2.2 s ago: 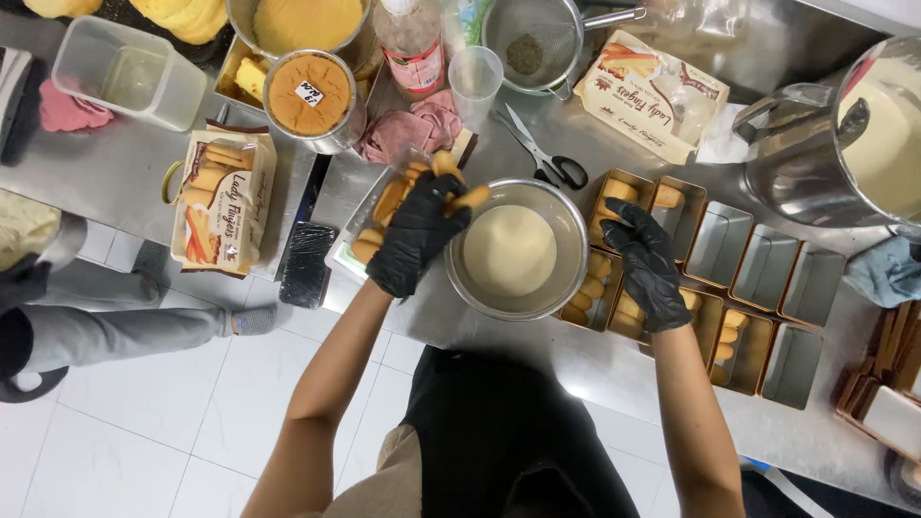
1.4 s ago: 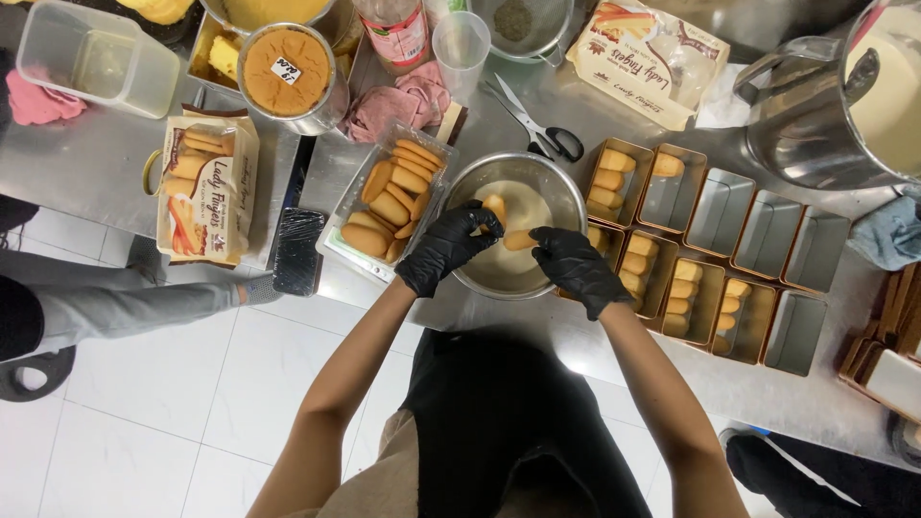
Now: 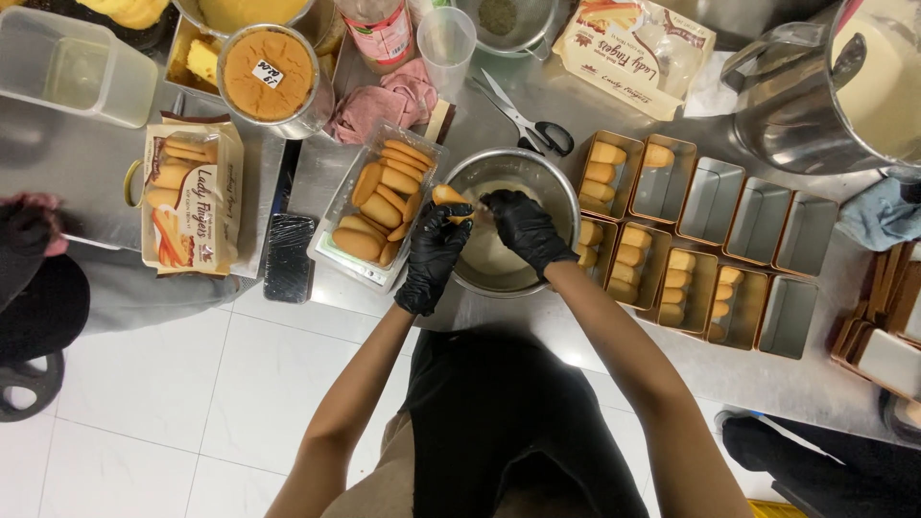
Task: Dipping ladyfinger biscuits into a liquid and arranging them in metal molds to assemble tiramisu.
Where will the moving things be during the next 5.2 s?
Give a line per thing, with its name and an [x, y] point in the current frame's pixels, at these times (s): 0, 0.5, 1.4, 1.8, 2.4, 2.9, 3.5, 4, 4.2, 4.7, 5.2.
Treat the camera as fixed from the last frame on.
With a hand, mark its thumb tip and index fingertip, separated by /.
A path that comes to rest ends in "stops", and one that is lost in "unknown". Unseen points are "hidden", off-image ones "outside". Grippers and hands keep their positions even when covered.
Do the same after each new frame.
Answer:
ladyfinger biscuit: [485, 206] [491, 203] [504, 197] [515, 204] [510, 210] [521, 210] hidden hidden hidden [522, 195] [528, 201]
ladyfinger biscuit: [458, 210] [482, 214] [495, 235] [495, 235] [495, 235] [495, 235] [506, 232] [493, 205] [500, 199] [488, 193] [491, 195]
ladyfinger biscuit: [448, 196] [449, 196] [451, 196] [454, 198] [460, 206] [484, 216] [478, 216] [473, 216] [474, 216] [460, 213] [460, 216]
left hand: [468, 227]/[466, 211] [469, 227]/[464, 212] [469, 227]/[467, 213] [472, 225]/[468, 203] [472, 225]/[449, 177] [482, 235]/[490, 195] [482, 242]/[489, 233] [474, 227]/[466, 199] [484, 219]/[470, 204] [476, 212]/[460, 206] [477, 214]/[459, 207]
right hand: [500, 219]/[484, 204] [509, 232]/[499, 202] [527, 192]/[518, 181] [519, 206]/[517, 184] [525, 202]/[525, 185] [522, 219]/[515, 198] [515, 222]/[510, 201] [506, 237]/[498, 217] [512, 229]/[501, 217] [527, 213]/[523, 173] [528, 213]/[524, 162]

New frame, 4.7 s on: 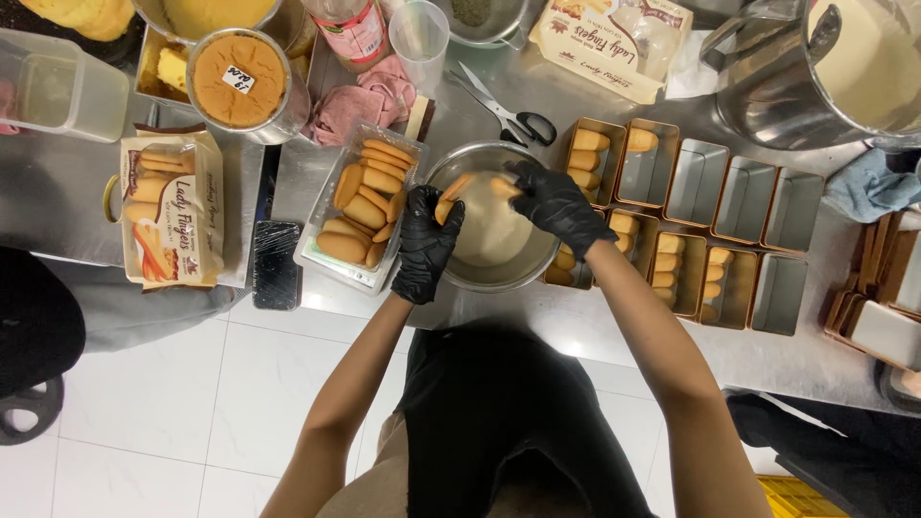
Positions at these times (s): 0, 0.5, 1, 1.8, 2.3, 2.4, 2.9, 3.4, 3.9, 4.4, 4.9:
ladyfinger biscuit: [504, 187] [510, 193] [516, 191] [525, 188] [641, 170] [633, 169] [633, 162] [634, 156] stops
ladyfinger biscuit: [458, 187] [460, 189] [463, 191] [469, 192] [476, 195] [477, 195] [480, 195] [480, 195] [501, 203] [533, 199] [662, 153]
ladyfinger biscuit: [443, 209] [444, 211] [444, 211] [446, 215] [449, 217] [448, 218] [451, 219] [451, 219] [449, 220] [463, 215] [488, 210]
left hand: [459, 207]/[442, 201] [460, 209]/[441, 203] [460, 210]/[442, 205] [462, 212]/[445, 206] [463, 215]/[445, 209] [464, 217]/[447, 210] [465, 218]/[448, 211] [466, 218]/[449, 211] [470, 229]/[461, 206] [470, 230]/[462, 196] [476, 233]/[465, 195]
right hand: [510, 206]/[504, 164] [512, 205]/[503, 154] [527, 193]/[518, 149] [535, 192]/[543, 150] [647, 169]/[659, 158] [635, 167]/[643, 158] [621, 181]/[619, 176] [622, 187]/[620, 165] [492, 216]/[489, 194] [527, 207]/[517, 193] [662, 151]/[676, 131]

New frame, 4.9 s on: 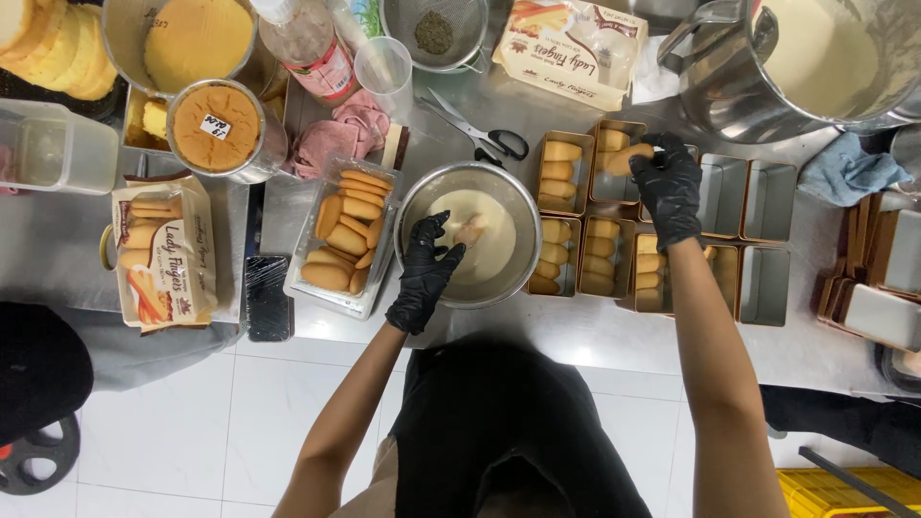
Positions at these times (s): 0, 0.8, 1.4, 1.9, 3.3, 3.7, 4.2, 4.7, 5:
ladyfinger biscuit: [627, 158] [604, 183] hidden hidden [591, 193] stops
ladyfinger biscuit: [471, 230] [471, 230] [473, 222] [481, 231] [485, 225] [504, 220] [494, 223] [490, 233] [471, 239]
left hand: [462, 250]/[447, 214] [461, 253]/[448, 217] [469, 257]/[464, 224] [476, 230]/[479, 227] [477, 240]/[479, 196] [452, 247]/[454, 216] [449, 249]/[452, 222] [451, 251]/[454, 225] [454, 259]/[455, 220]
right hand: [635, 154]/[646, 133] [605, 183]/[601, 174] [600, 193]/[603, 187] [593, 197]/[599, 197] [485, 237]/[483, 219] [503, 225]/[499, 196] [496, 226]/[493, 197] [494, 231]/[495, 206] [489, 237]/[487, 219]

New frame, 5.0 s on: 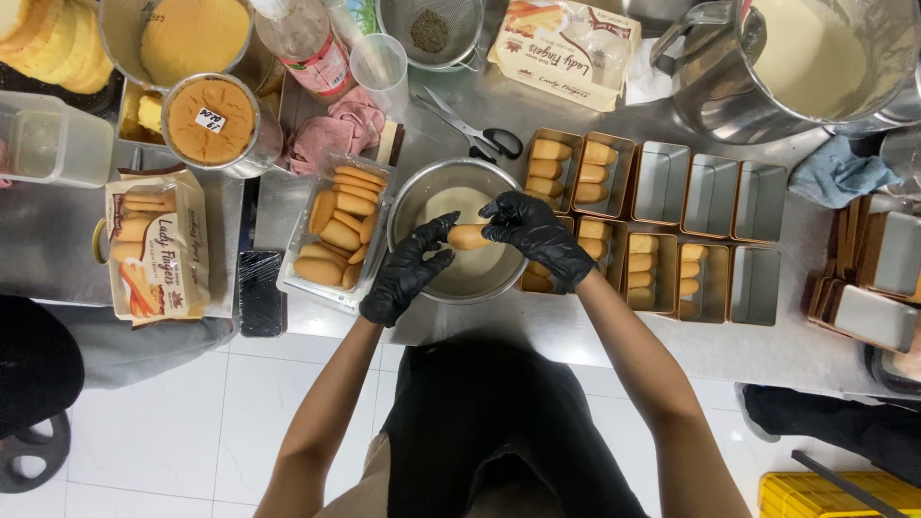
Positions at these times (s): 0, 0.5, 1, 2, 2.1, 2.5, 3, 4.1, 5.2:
ladyfinger biscuit: [469, 236] [467, 231] [503, 228] hidden hidden hidden hidden hidden hidden
right hand: [487, 234]/[485, 216] [483, 244]/[475, 214] [504, 236]/[500, 223] [593, 195]/[599, 195] [590, 195]/[597, 194] [584, 199]/[585, 199] [581, 201]/[581, 204] [582, 192]/[580, 198] [589, 208]/[585, 196]

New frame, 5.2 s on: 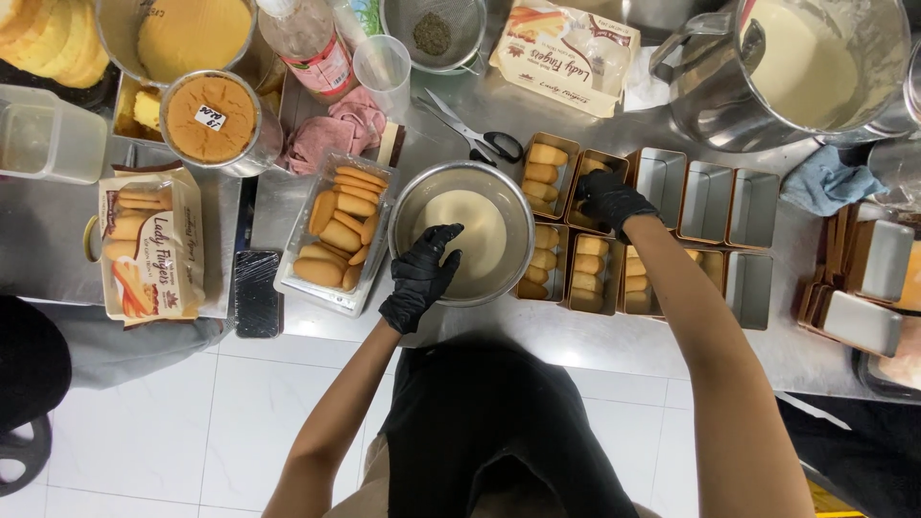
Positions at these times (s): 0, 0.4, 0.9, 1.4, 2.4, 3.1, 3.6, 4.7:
left hand: [458, 252]/[458, 227] [457, 252]/[459, 226] [457, 253]/[460, 227] [457, 252]/[458, 226] [456, 253]/[459, 226] [456, 256]/[458, 229] [452, 254]/[453, 225] [355, 206]/[363, 192]
right hand: [586, 210]/[583, 198] [584, 211]/[582, 197] [583, 208]/[581, 196] [582, 208]/[583, 201] [585, 210]/[587, 205] [583, 211]/[590, 211] [582, 211]/[593, 208] [569, 227]/[571, 204]

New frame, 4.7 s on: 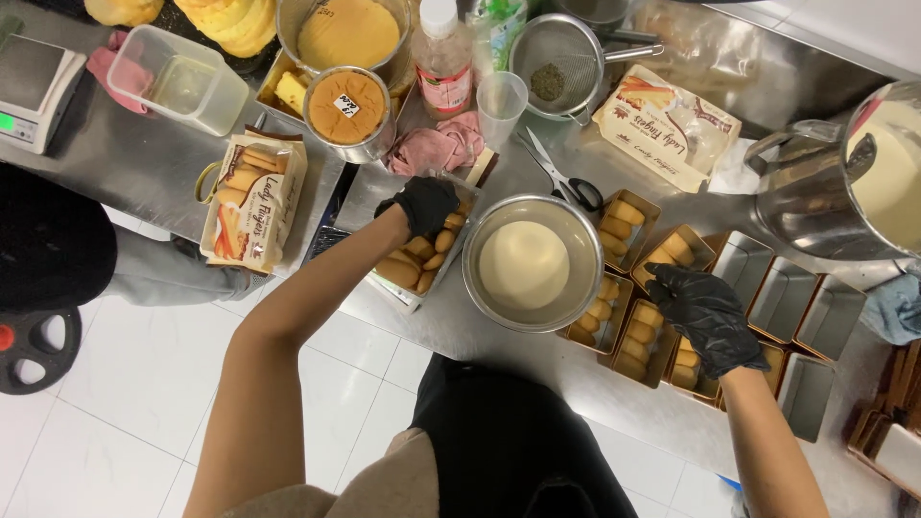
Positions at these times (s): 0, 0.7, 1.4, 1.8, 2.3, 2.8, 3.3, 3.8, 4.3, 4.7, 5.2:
ladyfinger biscuit: hidden [505, 197] [503, 249] [503, 249] hidden hidden hidden hidden hidden hidden hidden
ladyfinger biscuit: hidden [511, 211] [537, 277] [537, 277] [537, 277] [536, 267] [536, 269] [534, 261] [535, 257] [564, 260] [581, 250]
ladyfinger biscuit: hidden [511, 227] [548, 296] [548, 296] [550, 291] [532, 297] [523, 294] [523, 294] [523, 294] [526, 293] [527, 274]
left hand: [442, 219]/[451, 208] [505, 239]/[516, 212] [452, 233]/[443, 227] [491, 238]/[488, 225] [517, 269]/[520, 244] [516, 288]/[522, 258] [516, 263]/[524, 249] [513, 257]/[520, 247] [516, 266]/[518, 254] [522, 286]/[522, 275] [519, 277]/[524, 267]
right hand: [649, 288]/[653, 268] [627, 285]/[623, 265] [567, 288]/[566, 267] [576, 283]/[576, 261] [560, 284]/[565, 260] [550, 287]/[534, 254] [552, 280]/[545, 261] [532, 284]/[539, 247] [536, 272]/[540, 254] [572, 256]/[569, 245] [586, 253]/[585, 238]

